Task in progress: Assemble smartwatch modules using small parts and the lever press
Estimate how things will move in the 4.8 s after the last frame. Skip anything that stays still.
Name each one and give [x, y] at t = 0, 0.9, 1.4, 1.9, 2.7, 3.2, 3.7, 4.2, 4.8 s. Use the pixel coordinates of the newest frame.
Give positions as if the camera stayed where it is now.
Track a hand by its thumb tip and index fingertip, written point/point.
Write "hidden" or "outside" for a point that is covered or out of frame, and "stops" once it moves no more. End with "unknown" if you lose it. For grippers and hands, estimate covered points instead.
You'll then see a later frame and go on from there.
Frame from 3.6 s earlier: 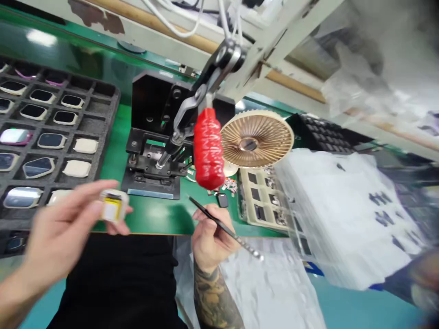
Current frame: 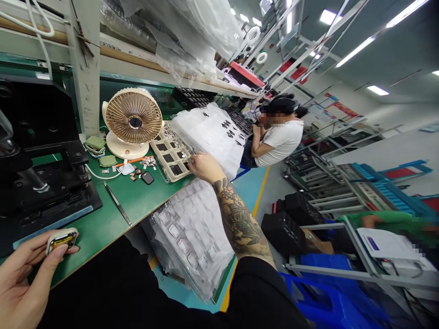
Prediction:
cream smartwatch module: hidden hidden [61, 234] [66, 236] [38, 244] [38, 240] [38, 237] [39, 233] [47, 236]
cream watch back cover: hidden hidden hidden hidden hidden [212, 249] [216, 224] [38, 232] [47, 235]
right hand: [190, 164]/[191, 164] [191, 157]/[187, 156] [79, 222]/[64, 228] [80, 225]/[57, 233] [76, 254]/[65, 237] [211, 248]/[209, 238] [212, 227]/[210, 222] [57, 234]/[24, 232] [58, 233]/[46, 229]

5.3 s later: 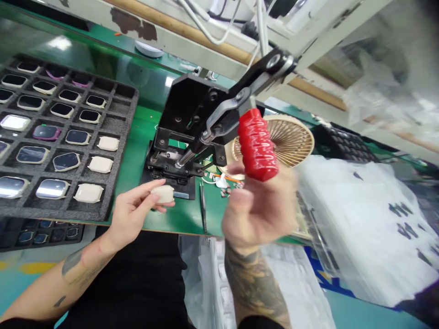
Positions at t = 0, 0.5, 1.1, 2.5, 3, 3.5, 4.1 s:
red-handled press lever: [257, 146] hidden hidden hidden [194, 139] stops
cream smartwatch module: hidden [173, 170] [178, 184] [111, 126] [115, 125] stops
cream smartwatch module: [163, 195] [167, 204] [161, 195] hidden hidden hidden hidden
cream smartwatch module: [96, 101] [96, 101] [96, 101] hidden hidden [168, 195] [166, 198]
cream watch back cover: [163, 194] [167, 203] [161, 194] hidden hidden hidden hidden
left hand: [163, 195]/[165, 180] [170, 212]/[168, 198] [157, 202]/[166, 183] [105, 116]/[105, 117] unknown

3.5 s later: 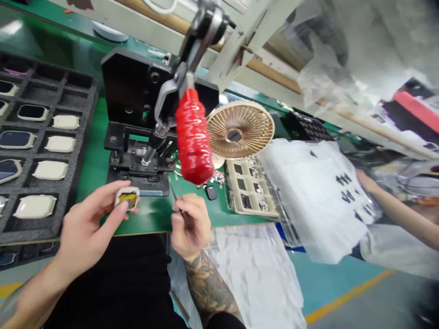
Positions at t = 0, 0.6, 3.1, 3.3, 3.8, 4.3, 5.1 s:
black tweezers: [180, 207] [169, 209] [182, 209] stops
cream smartwatch module: [128, 197] [132, 199] [140, 203] [141, 207] [151, 211] [146, 209] hidden
left hand: [128, 212]/[126, 188] [139, 202]/[140, 187] [142, 208]/[134, 195] [142, 211]/[137, 197] [149, 211]/[154, 211] [147, 210]/[150, 211] unknown
right hand: [176, 213]/[176, 203] [157, 209]/[153, 202] [263, 203]/[259, 199] [274, 203]/[269, 199] [201, 203]/[204, 202] [149, 214]/[148, 208] [220, 268]/[216, 257]

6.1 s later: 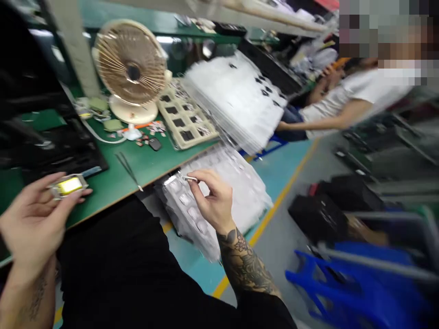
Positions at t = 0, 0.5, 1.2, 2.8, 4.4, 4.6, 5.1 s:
red-handled press lever: outside outside outside hidden hidden hidden [102, 79]
cream smartwatch module: hidden [71, 181] [66, 179] [72, 193] [52, 154] hidden hidden
cream watch back cover: [191, 179] [52, 211] [65, 178] [71, 192] [52, 154] hidden hidden
right hand: [193, 181]/[188, 178] [77, 207]/[46, 208] [83, 184]/[61, 179] [33, 118]/outside unknown

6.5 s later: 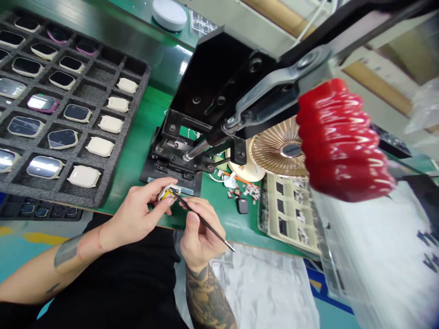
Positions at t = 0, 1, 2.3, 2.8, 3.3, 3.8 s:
black tweezers: [202, 220] [210, 208] [203, 203] stops
cream smartwatch module: [169, 194] [170, 191] hidden hidden [190, 214] [189, 212]
right hand: [190, 211]/[187, 204] [204, 204]/[201, 198] [320, 238]/[310, 227] [315, 240]/[303, 227] [341, 245]/[323, 232] [185, 201]/[180, 201]

